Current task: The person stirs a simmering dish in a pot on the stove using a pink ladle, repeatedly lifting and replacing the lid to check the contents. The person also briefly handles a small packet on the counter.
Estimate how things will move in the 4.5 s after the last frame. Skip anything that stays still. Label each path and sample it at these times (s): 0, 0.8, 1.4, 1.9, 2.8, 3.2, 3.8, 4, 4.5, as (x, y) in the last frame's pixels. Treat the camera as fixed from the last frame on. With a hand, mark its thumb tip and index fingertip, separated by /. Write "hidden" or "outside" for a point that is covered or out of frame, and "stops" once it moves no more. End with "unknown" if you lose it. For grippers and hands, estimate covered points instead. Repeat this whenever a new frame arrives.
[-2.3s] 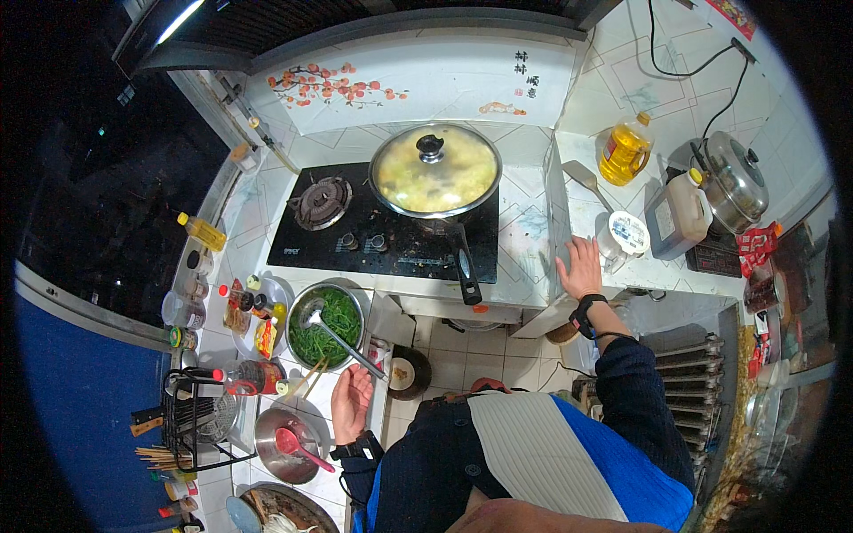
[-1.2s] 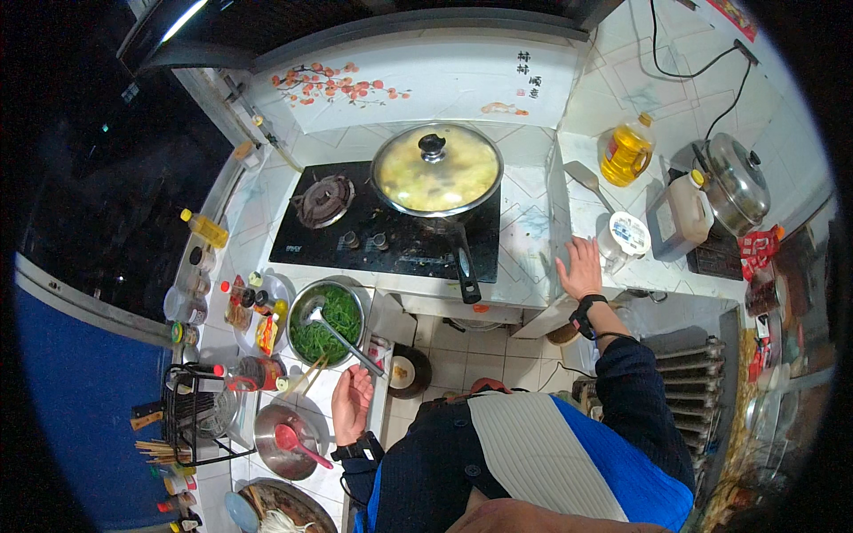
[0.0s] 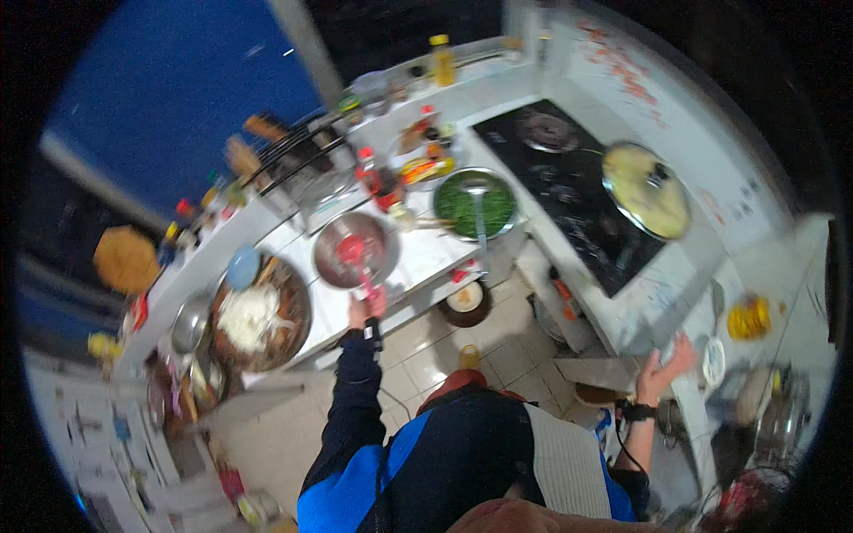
pink ladle: (360, 268) (641, 199) (727, 232) (739, 235) (726, 235) (705, 203) (675, 191) stops
glass lid with black knob: (646, 189) (646, 189) (646, 189) (641, 195) (648, 142) (636, 120) (618, 110) stops
left hand: (365, 289)/(372, 291) (564, 270)/(567, 278) (619, 146)/(606, 161) (652, 193)/(645, 169) (644, 112)/(631, 125) (623, 95)/(624, 114) (603, 87)/(610, 105) stops
right hand: (657, 350)/(677, 335) (578, 271)/(568, 259) (686, 283)/(685, 280) (701, 297)/(695, 297) (686, 299)/(686, 298) (687, 256)/(696, 242) (659, 238)/(662, 231) (664, 262)/(672, 235) (664, 234)/(667, 229)

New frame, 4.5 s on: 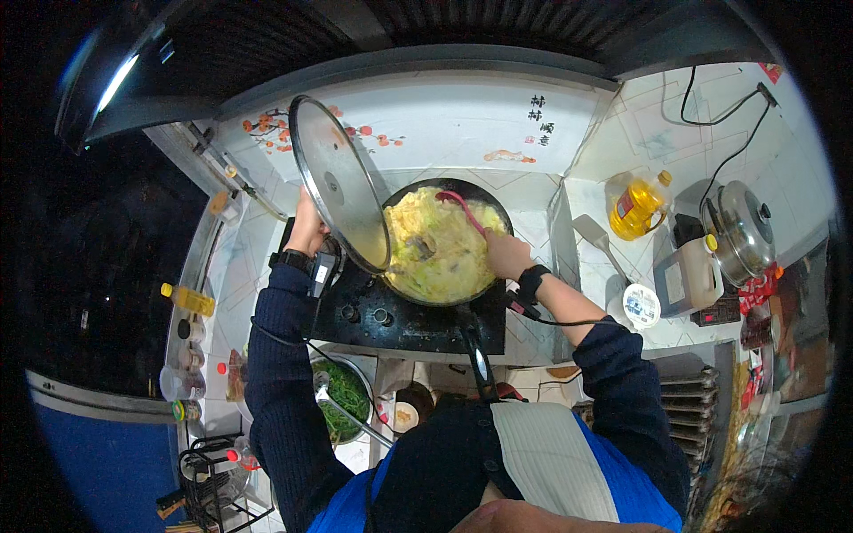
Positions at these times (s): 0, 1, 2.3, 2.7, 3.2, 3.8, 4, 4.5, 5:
pink ladle: (468, 213) (485, 222) (474, 241) (487, 245) (485, 259) (413, 235) (437, 253) (443, 251) (478, 268)
glass lid with black knob: (340, 184) (340, 183) (340, 180) (335, 178) (334, 181) (315, 192) (313, 194) (320, 190) (322, 188)
left hand: (309, 182)/(327, 188) (308, 180)/(327, 185) (307, 174)/(328, 177) (314, 174)/(326, 174) (313, 179)/(322, 176) (304, 198)/(304, 190) (303, 203)/(300, 194) (314, 203)/(304, 192) (313, 193)/(310, 191)
right hand: (492, 247)/(489, 235) (507, 256)/(505, 238) (495, 264)/(488, 264) (548, 286)/(516, 252) (539, 302)/(515, 272) (455, 267)/(438, 247) (494, 269)/(468, 254) (497, 264)/(468, 252) (535, 302)/(521, 284)

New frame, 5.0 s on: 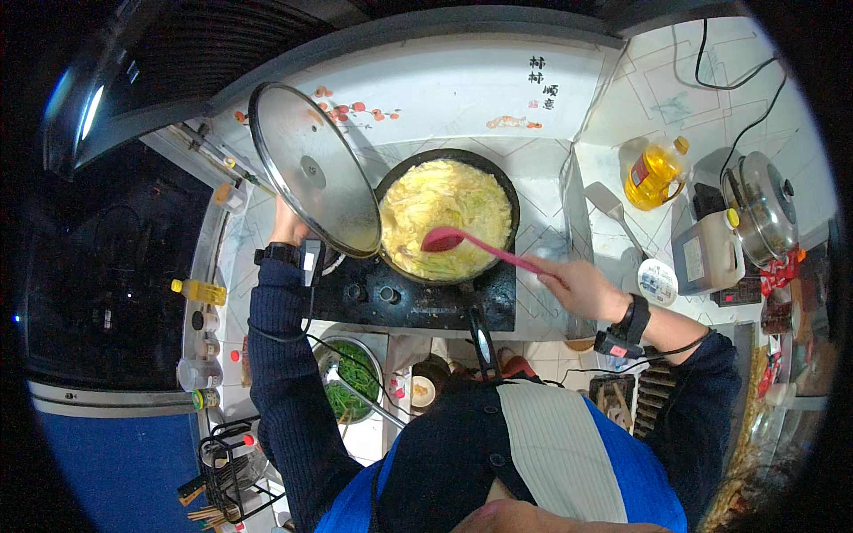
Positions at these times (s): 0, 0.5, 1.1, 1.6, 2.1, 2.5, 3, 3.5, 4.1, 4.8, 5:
pink ladle: (480, 244) (460, 237) (462, 242) (450, 236) (466, 244) (489, 225) (504, 213) (487, 233) (482, 249) (483, 216) (476, 193)
left hand: (308, 176)/(306, 174) (288, 167)/(306, 175) (299, 175)/(305, 177) (301, 176)/(307, 179) (302, 178)/(308, 180) (302, 176)/(308, 178) stops
right hand: (541, 279)/(527, 259) (502, 269)/(494, 250) (526, 264)/(496, 250) (495, 261)/(485, 245) (515, 257)/(500, 254) (560, 264)/(536, 238) (567, 249)/(547, 222) (534, 261)/(519, 241) (527, 281)/(513, 259) (525, 250)/(505, 225) (521, 237)/(502, 207)

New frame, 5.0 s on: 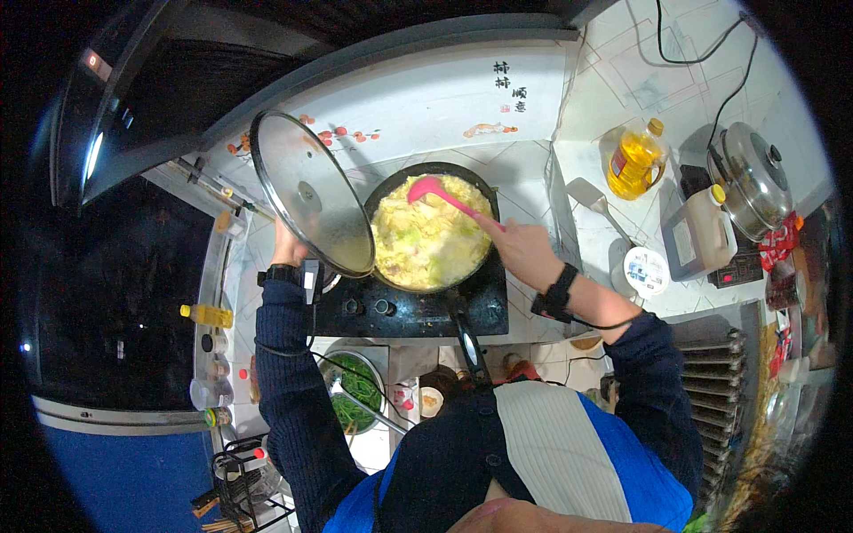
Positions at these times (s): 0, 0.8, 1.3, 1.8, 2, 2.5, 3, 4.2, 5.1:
pink ladle: (453, 201) (510, 199) (599, 199) (597, 204) (600, 203) (568, 219) (609, 274) (667, 478) (652, 492)
glass lid with black knob: (312, 195) (347, 188) (419, 213) (424, 224) (423, 225) (417, 228) (430, 223) stops
left hand: (294, 196)/(301, 198) (311, 174)/(319, 200) (400, 188)/(373, 189) (418, 204)/(394, 197) (418, 207)/(395, 197) (417, 205)/(397, 190) (413, 215)/(400, 197) (540, 430)/(537, 432) (492, 492)/(503, 480)
right hand: (501, 240)/(479, 213) (535, 251)/(536, 227) (621, 257)/(610, 238) (624, 267)/(611, 249) (626, 268)/(612, 249) (595, 280)/(580, 264) (617, 332)/(602, 314) (646, 512)/(645, 497) (639, 525)/(636, 511)

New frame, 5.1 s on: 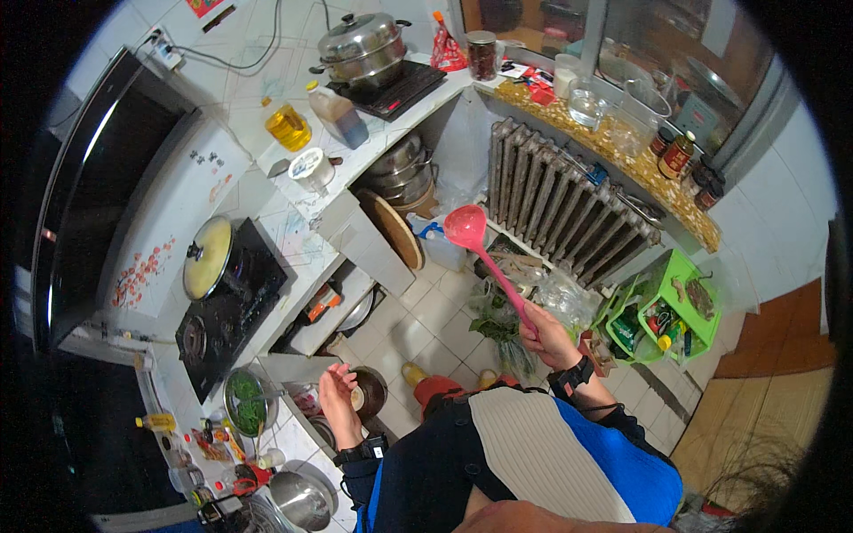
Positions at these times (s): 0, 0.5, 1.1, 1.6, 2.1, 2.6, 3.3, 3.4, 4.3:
pink ladle: (492, 266) (509, 251) (508, 247) (510, 250) (538, 261) (550, 266) (544, 266) stops
left hand: (321, 373)/(336, 364) (339, 370)/(345, 362) (331, 361)/(336, 354) (336, 373)/(340, 365) (350, 367)/(355, 359) stops
right hand: (528, 304)/(512, 299) (516, 304)/(512, 306) (515, 288)/(514, 286) (520, 290)/(522, 290) (542, 297)/(546, 303) (551, 302)/(555, 309) (547, 301)/(552, 306) stops

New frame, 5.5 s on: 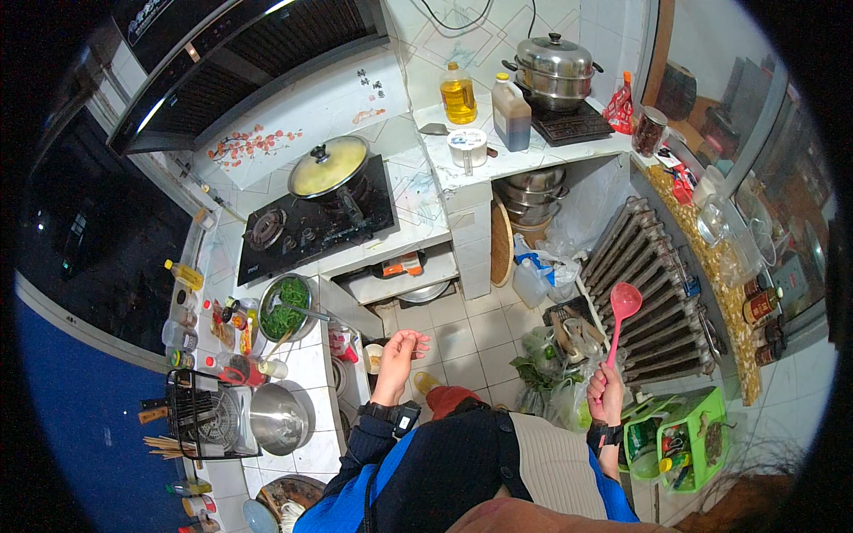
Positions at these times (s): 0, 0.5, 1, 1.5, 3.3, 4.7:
pink ladle: (616, 332) (615, 332) (612, 329) (590, 310) (405, 154) (429, 141)
left hand: (411, 335)/(419, 336) (408, 335)/(417, 337) (406, 337)/(414, 337) (376, 328)/(390, 329) (349, 225)/(369, 232) (337, 159)/(320, 156)
right hand: (604, 363)/(605, 369) (603, 364)/(604, 368) (601, 363)/(601, 367) (585, 347)/(585, 350) (429, 174)/(428, 179) (444, 171)/(442, 174)

